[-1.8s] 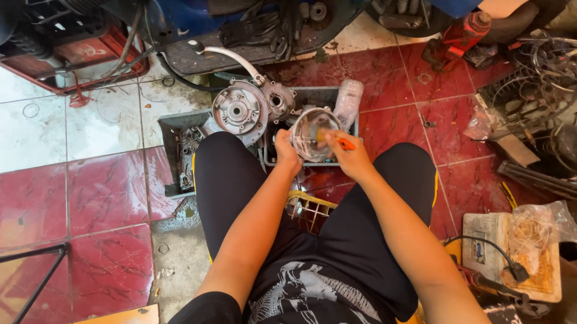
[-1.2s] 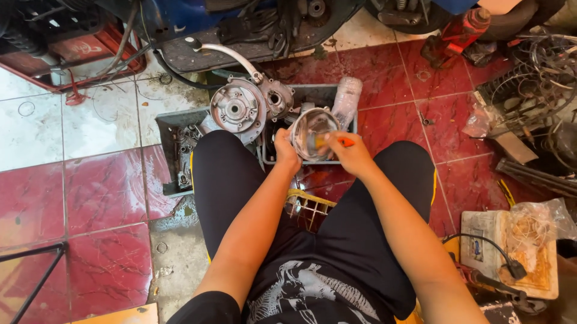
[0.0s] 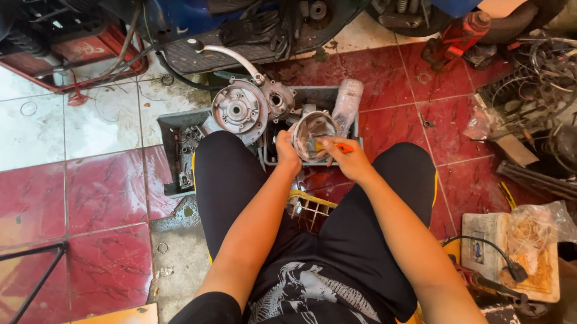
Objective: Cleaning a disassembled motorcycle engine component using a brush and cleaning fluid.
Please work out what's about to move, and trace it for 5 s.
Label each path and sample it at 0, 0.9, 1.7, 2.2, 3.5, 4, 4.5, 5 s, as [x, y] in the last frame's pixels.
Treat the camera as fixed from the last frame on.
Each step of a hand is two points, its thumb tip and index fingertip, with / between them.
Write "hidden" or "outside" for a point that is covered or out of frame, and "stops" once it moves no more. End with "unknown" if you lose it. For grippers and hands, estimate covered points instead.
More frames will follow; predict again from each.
small orange-handled brush: [330, 145] [345, 136] [336, 144] [347, 132] [337, 138] [342, 137] [326, 149] [345, 139]
right hand: [324, 142]/[318, 141] [341, 132]/[340, 133] [329, 143]/[324, 143] [341, 126]/[338, 124] [328, 134]/[329, 135] [333, 131]/[332, 131] [318, 145]/[315, 153] [337, 139]/[337, 144]

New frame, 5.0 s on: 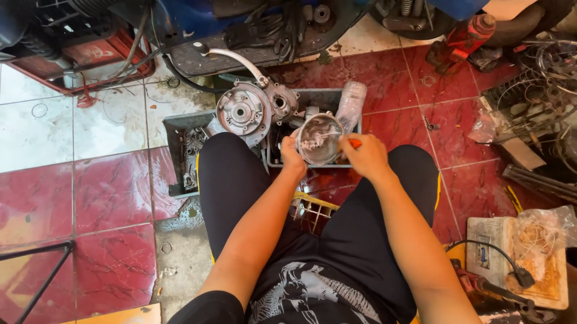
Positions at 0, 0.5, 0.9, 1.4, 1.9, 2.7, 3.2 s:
right hand: [339, 140]/[339, 145] [344, 129]/[344, 130] [345, 127]/[343, 133] [338, 129]/[333, 129] [335, 134]/[334, 139] [337, 135]/[335, 138] [334, 138]/[328, 141]

